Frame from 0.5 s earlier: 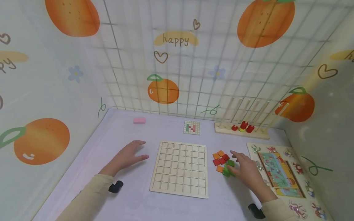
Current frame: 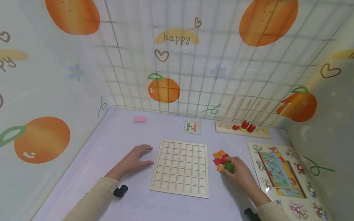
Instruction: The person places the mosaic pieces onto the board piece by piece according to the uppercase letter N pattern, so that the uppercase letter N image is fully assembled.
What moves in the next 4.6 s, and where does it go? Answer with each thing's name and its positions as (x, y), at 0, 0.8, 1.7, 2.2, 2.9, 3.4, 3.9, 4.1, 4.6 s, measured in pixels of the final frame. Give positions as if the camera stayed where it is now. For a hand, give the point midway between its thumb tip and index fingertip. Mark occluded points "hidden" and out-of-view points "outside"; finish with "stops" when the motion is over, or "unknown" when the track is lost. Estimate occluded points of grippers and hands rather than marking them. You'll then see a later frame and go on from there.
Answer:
orange square tile: (220, 168) (218, 168) (217, 168) (215, 167) (206, 161) (197, 159) (190, 158) stops
left hand: (152, 155) (157, 159) (158, 159) unknown
right hand: (222, 165) (217, 169) (216, 168) (215, 166) (205, 160) (195, 158) (189, 157) stops

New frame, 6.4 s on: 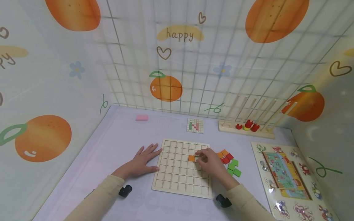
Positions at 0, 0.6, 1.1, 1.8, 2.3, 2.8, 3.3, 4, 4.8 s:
orange square tile: (220, 155) hidden hidden (219, 156) (218, 155) (218, 155) (218, 155) (218, 154) (212, 158)
right hand: (194, 157) (206, 157) (215, 155) (217, 154) (217, 155) (216, 155) (216, 155) (216, 153) (210, 157)

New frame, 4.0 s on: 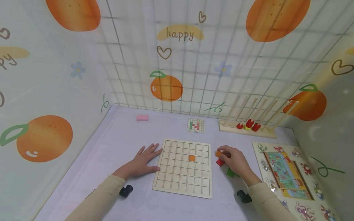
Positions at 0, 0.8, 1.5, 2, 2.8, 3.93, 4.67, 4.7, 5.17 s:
orange square tile: (218, 154) (213, 158) (201, 164) (195, 164) (191, 165) stops
right hand: (217, 153) (211, 157) (200, 163) (193, 164) (190, 165) (190, 166) (195, 164) (196, 164) (206, 158)

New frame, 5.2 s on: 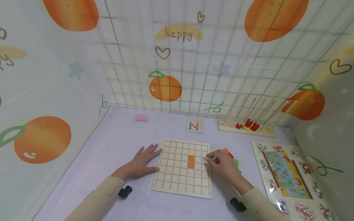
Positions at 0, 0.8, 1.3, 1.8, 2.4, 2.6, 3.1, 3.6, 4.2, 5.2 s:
orange square tile: (226, 150) (226, 150) (223, 151) (218, 151) (217, 151) (216, 152) (215, 153) (210, 159) (197, 169) (190, 172)
right hand: (206, 158) (222, 150) (220, 151) (215, 151) (214, 151) (214, 151) (214, 153) (209, 158) (197, 168) (189, 172)

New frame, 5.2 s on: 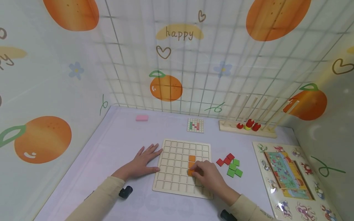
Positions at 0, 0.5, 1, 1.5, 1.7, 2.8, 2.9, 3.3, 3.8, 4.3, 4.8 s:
right hand: (189, 172) (190, 173) (190, 173) (190, 174) (190, 173) (212, 163) (214, 163) stops

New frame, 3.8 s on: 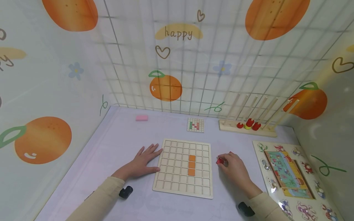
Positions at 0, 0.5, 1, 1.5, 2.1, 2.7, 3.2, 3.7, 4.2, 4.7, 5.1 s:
red square tile: (220, 161) (219, 163) (219, 163) (218, 163) (212, 165) (202, 172) (194, 178) (190, 180) stops
right hand: (217, 161) (216, 164) (216, 162) (216, 163) (211, 164) (200, 172) (193, 177) (190, 180) (190, 181) (190, 181) (194, 178)

